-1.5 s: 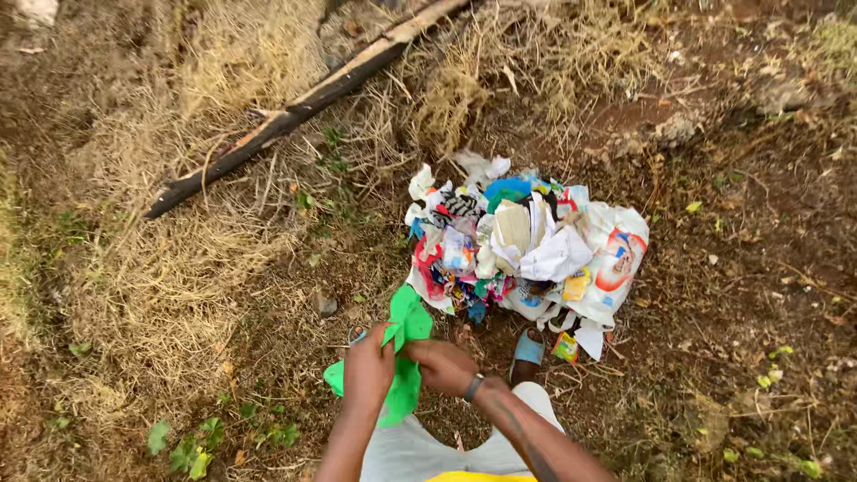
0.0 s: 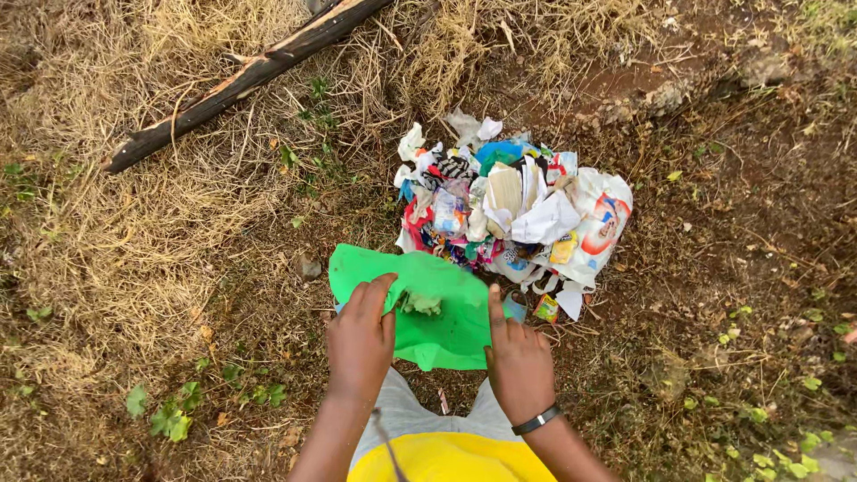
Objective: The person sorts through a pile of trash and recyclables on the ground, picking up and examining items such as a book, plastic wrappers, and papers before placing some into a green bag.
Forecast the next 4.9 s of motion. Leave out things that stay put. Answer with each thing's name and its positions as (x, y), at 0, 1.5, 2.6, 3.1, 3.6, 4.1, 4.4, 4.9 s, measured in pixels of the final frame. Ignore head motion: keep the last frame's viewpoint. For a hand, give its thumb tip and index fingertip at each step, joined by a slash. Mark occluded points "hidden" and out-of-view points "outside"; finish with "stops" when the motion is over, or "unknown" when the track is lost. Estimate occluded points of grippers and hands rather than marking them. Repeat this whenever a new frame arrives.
green bag: (415, 308) (446, 333) (469, 235) (453, 239) (461, 244) (454, 237) stops
crumpled white paper sheet: (545, 220) (545, 220) (545, 220) (545, 220) (545, 220) (545, 220) (545, 220) (542, 200)
left hand: (389, 310)/(391, 275) (470, 346)/(475, 334) (472, 231)/(459, 195) (449, 244)/(446, 218) (455, 254)/(451, 225) (478, 253)/(454, 224) (528, 274)/(551, 257) (522, 258)/(529, 236)
right hand: (489, 354)/(498, 293) (504, 339)/(511, 330) (473, 252)/(482, 252) (451, 258)/(472, 255) (496, 322)/(503, 311) (570, 299)/(597, 281) (580, 281)/(584, 270) (613, 256)/(613, 261)

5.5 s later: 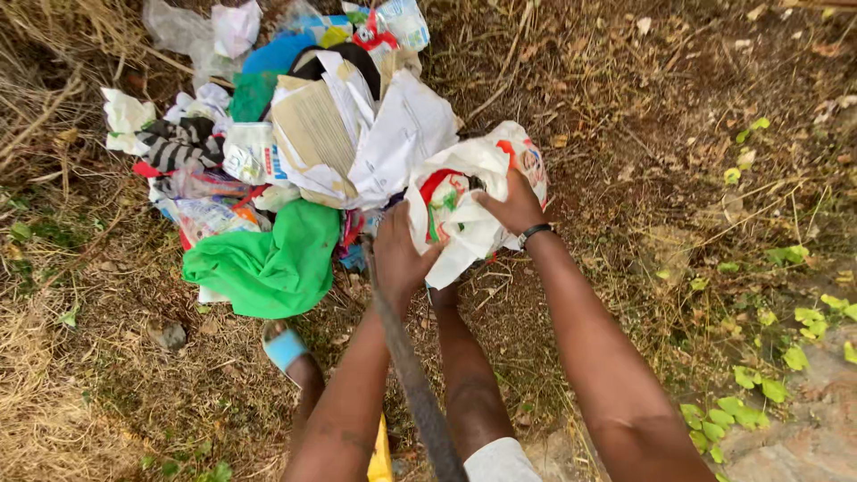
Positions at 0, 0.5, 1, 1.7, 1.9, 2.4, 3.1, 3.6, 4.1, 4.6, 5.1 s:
white printed plastic bag: (475, 194) (451, 207) (434, 197) (443, 197) (442, 198) (421, 202) stops
white and green flour packet: (453, 198) (453, 198) (453, 198) (476, 188) (469, 182) (447, 222) (419, 241) (410, 237) (400, 242) (410, 239) (407, 238)
left hand: (436, 239)/(406, 206) (378, 231)/(374, 222) (385, 228)/(378, 222) (401, 245)/(400, 239) (400, 247)/(400, 239) (409, 251)/(373, 228) (388, 262)/(394, 258) (359, 256)/(357, 246) (362, 270)/(355, 246) (368, 282)/(362, 253) (348, 274)/(340, 262)
right hand: (478, 196)/(495, 170) (516, 207)/(521, 172) (461, 216)/(445, 207) (459, 217)/(483, 201) (461, 208)/(481, 188) (461, 235)/(466, 217) (452, 233)/(442, 238) (436, 236)/(431, 232) (433, 255)/(418, 233) (438, 234)/(436, 215) (446, 227)/(446, 207)

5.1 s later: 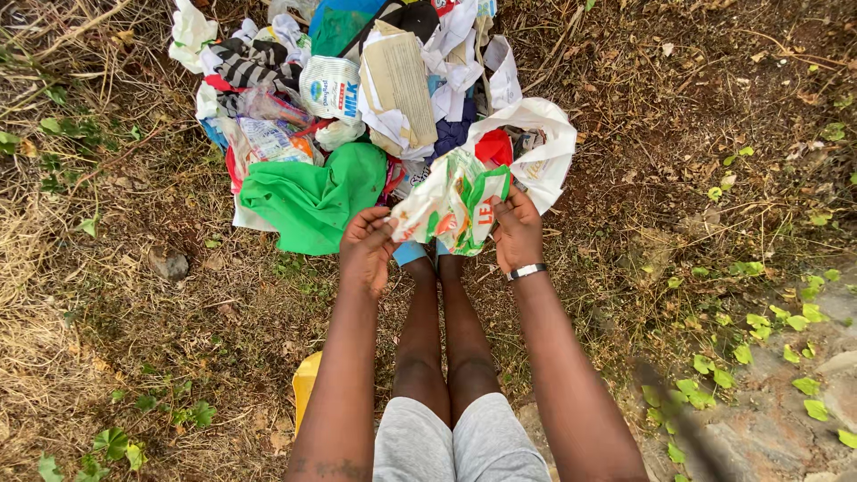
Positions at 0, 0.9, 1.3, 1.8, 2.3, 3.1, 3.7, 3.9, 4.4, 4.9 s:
white and green flour packet: (453, 202) (432, 192) (415, 194) (380, 198) (362, 192) (376, 134) (382, 158) stops
red and white crumpled bag: (494, 147) (494, 147) (494, 147) (494, 147) (494, 147) (492, 157) (498, 169) (509, 173) (479, 168) (516, 142)
left hand: (391, 225)/(384, 212) (340, 204)/(327, 201) (331, 205)/(351, 204) (360, 220)/(360, 210) (342, 208)/(339, 199) (367, 175)/(372, 148) (380, 204)/(387, 180) (387, 206)/(389, 173) (439, 218)/(432, 192) (464, 201)/(442, 164)
right hand: (495, 199)/(496, 180) (518, 196)/(519, 179) (476, 233)/(466, 221) (416, 273)/(403, 270) (437, 265)/(418, 248) (499, 201)/(494, 183) (515, 203)/(521, 187) (531, 206)/(544, 193) (469, 239)/(456, 227) (557, 161)/(564, 137)

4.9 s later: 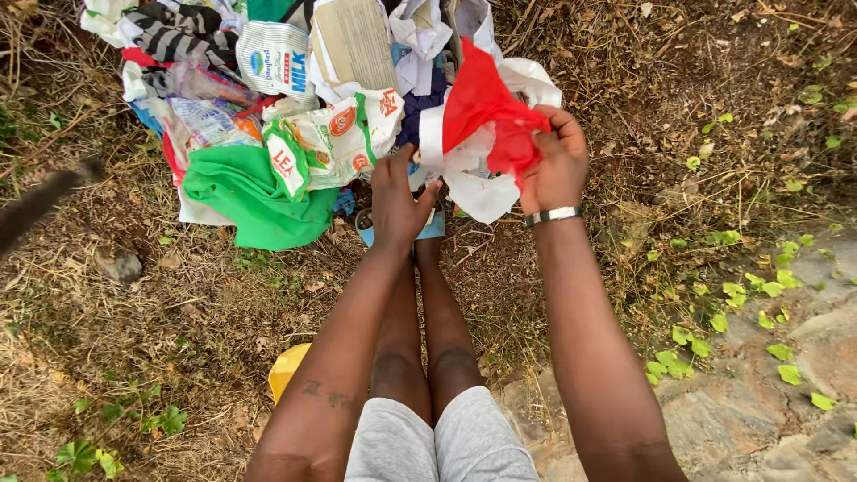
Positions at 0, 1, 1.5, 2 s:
red and white crumpled bag: (487, 123) (517, 150) (446, 158) (414, 188)
left hand: (437, 187)/(410, 148) (453, 182)/(453, 168) (412, 174)/(409, 156) (414, 227)/(391, 199)
right hand: (534, 139)/(541, 112) (586, 145)/(590, 120) (494, 169)/(492, 152) (461, 220)/(457, 173)

